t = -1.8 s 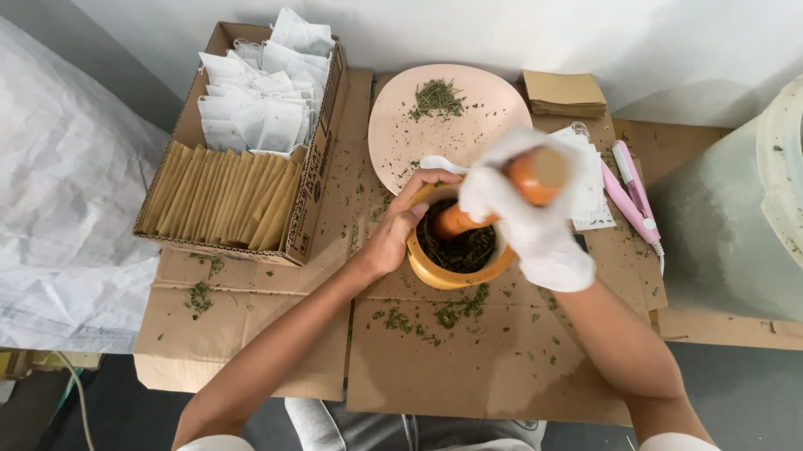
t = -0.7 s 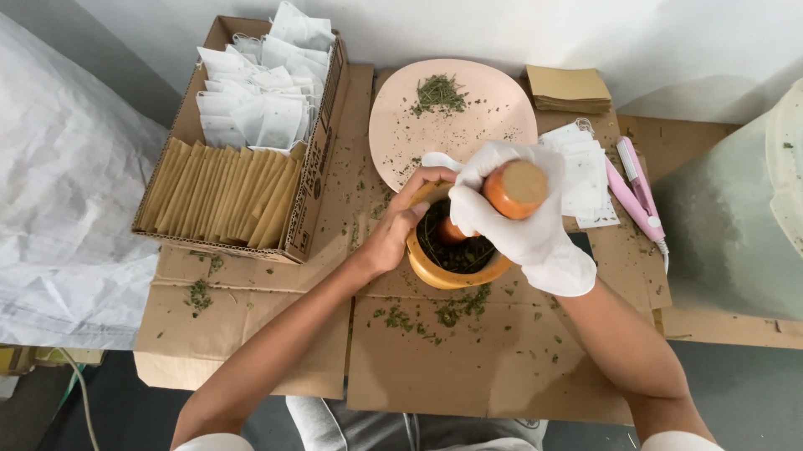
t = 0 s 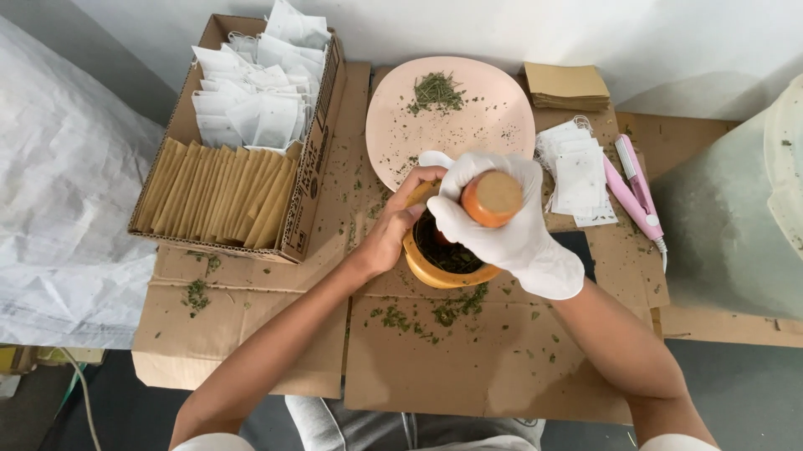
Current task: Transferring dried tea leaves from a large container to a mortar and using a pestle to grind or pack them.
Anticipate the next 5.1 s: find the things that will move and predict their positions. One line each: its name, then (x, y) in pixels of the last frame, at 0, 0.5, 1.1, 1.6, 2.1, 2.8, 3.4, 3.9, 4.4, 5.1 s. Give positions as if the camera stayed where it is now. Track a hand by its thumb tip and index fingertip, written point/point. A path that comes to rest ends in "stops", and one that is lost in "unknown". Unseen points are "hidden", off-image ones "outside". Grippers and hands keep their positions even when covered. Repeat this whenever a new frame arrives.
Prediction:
orange wooden pestle: (478, 209) (481, 211) (503, 212) (507, 220) (501, 196) (486, 204) (510, 209) (506, 203) (480, 221) (489, 203)
right hand: (422, 206)/(435, 212) (435, 209)/(456, 218) (460, 198)/(464, 203) (443, 204)/(462, 215) (466, 176)/(475, 185) (459, 192)/(472, 203) (471, 201)/(487, 216) (455, 193)/(473, 208) (449, 198)/(464, 212) (442, 181)/(458, 192)

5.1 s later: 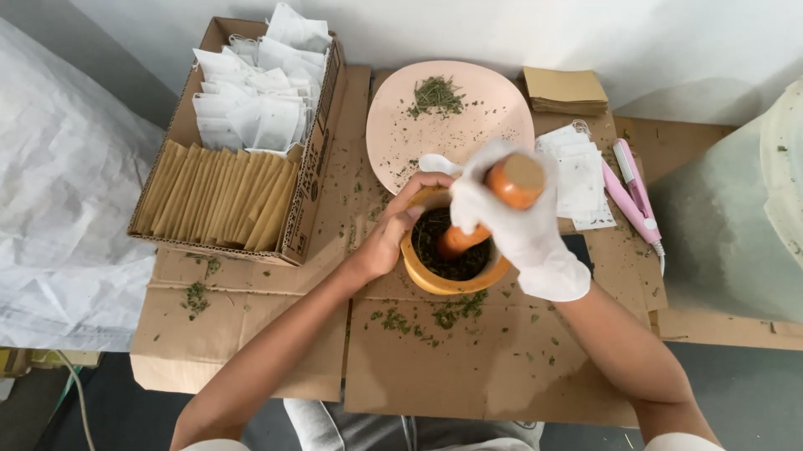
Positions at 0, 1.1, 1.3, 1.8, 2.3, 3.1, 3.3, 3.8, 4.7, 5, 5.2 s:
orange wooden pestle: (491, 208) (518, 212) (488, 213) (482, 220) (471, 237) (489, 227) (480, 224) (495, 221) (480, 218) (473, 223) (487, 221)
right hand: (444, 187)/(460, 197) (476, 201)/(487, 220) (438, 192)/(454, 209) (432, 207)/(449, 225) (427, 221)/(448, 223) (463, 214)/(463, 216) (458, 209)/(461, 213) (466, 212)/(473, 218) (436, 218)/(456, 229) (434, 229)/(456, 242) (437, 219)/(461, 231)

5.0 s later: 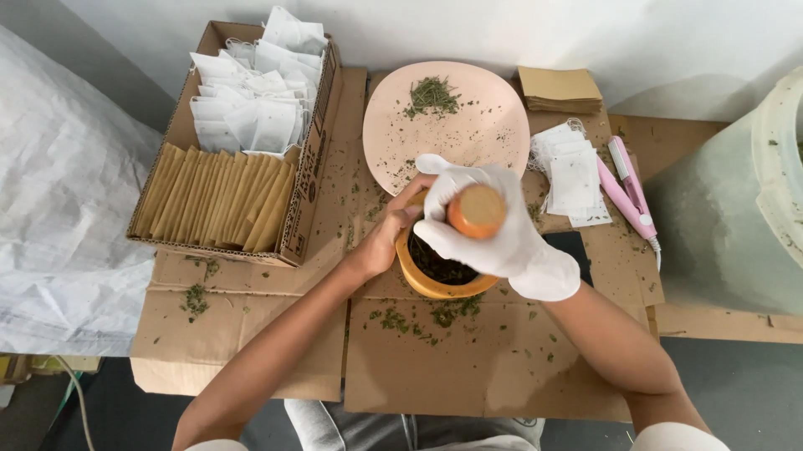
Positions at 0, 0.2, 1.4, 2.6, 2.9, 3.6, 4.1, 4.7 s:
orange wooden pestle: (467, 219) (480, 217) (480, 211) (506, 194) (479, 202) (483, 199) (478, 200) (481, 217)
right hand: (428, 226)/(450, 239) (431, 216)/(455, 228) (459, 191)/(478, 214) (485, 174)/(499, 194) (431, 186)/(446, 197) (466, 149)/(475, 166) (459, 174)/(463, 188) (425, 204)/(440, 212)

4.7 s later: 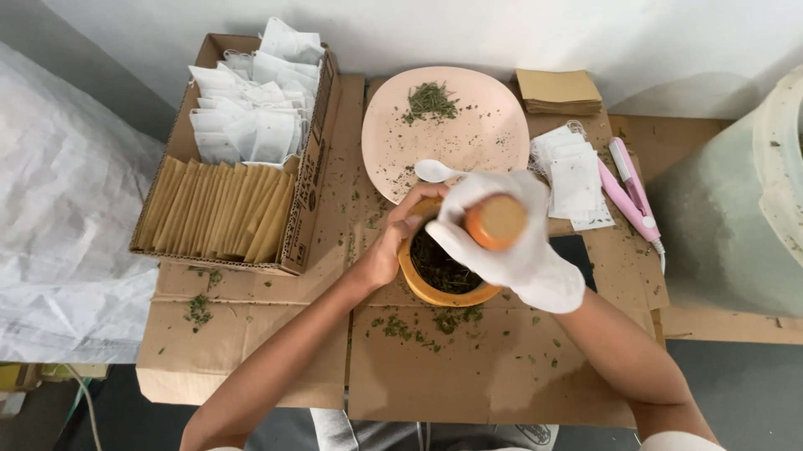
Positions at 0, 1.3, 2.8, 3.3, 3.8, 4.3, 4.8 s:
orange wooden pestle: (482, 227) (481, 248) (470, 217) (482, 203) (472, 222) (472, 220) (488, 213)
right hand: (426, 214)/(441, 222) (410, 259)/(427, 253) (420, 214)/(435, 221) (427, 219)/(446, 215) (419, 236)/(430, 223) (418, 234)/(434, 223) (432, 209)/(451, 217)

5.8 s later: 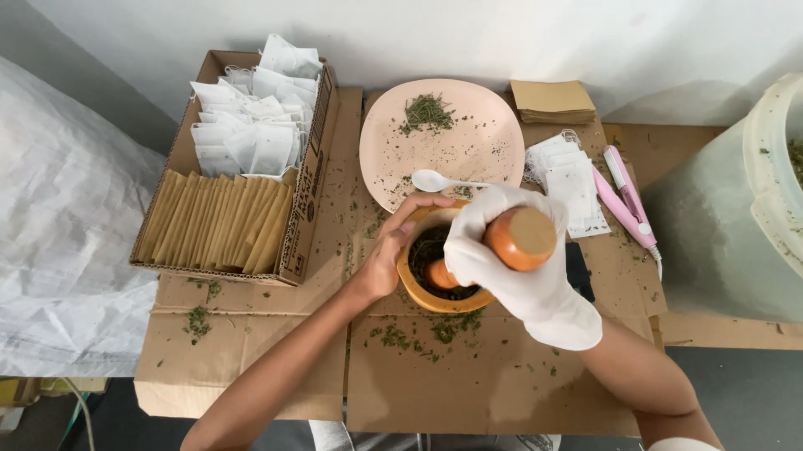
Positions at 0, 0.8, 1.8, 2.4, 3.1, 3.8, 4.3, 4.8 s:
orange wooden pestle: (491, 251) (469, 238) (475, 226) (477, 224) (486, 208) (473, 215) (459, 229) (498, 241)
right hand: (440, 248)/(456, 254) (428, 220)/(445, 228) (434, 236)/(449, 241) (416, 226)/(439, 234) (422, 210)/(438, 218) (421, 197)/(437, 206) (411, 235)/(424, 238) (449, 255)/(463, 250)

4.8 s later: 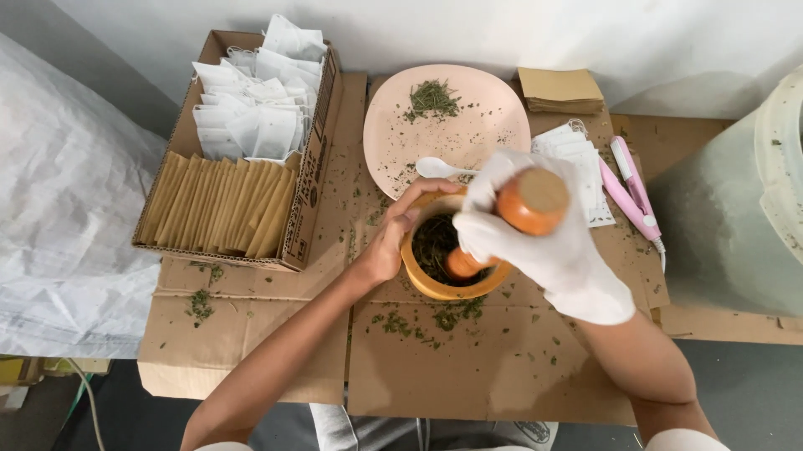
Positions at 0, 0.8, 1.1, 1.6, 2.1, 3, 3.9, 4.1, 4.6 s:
orange wooden pestle: (506, 224) (472, 212) (488, 201) (489, 191) (500, 208) (462, 222) (486, 214) (472, 209) (470, 214)
right hand: (455, 237)/(470, 233) (422, 222)/(441, 225) (458, 173)/(474, 186) (454, 166)/(472, 186) (497, 156)/(501, 169) (409, 229)/(428, 231) (447, 213)/(456, 219) (415, 214)/(429, 214) (420, 200)/(438, 213)

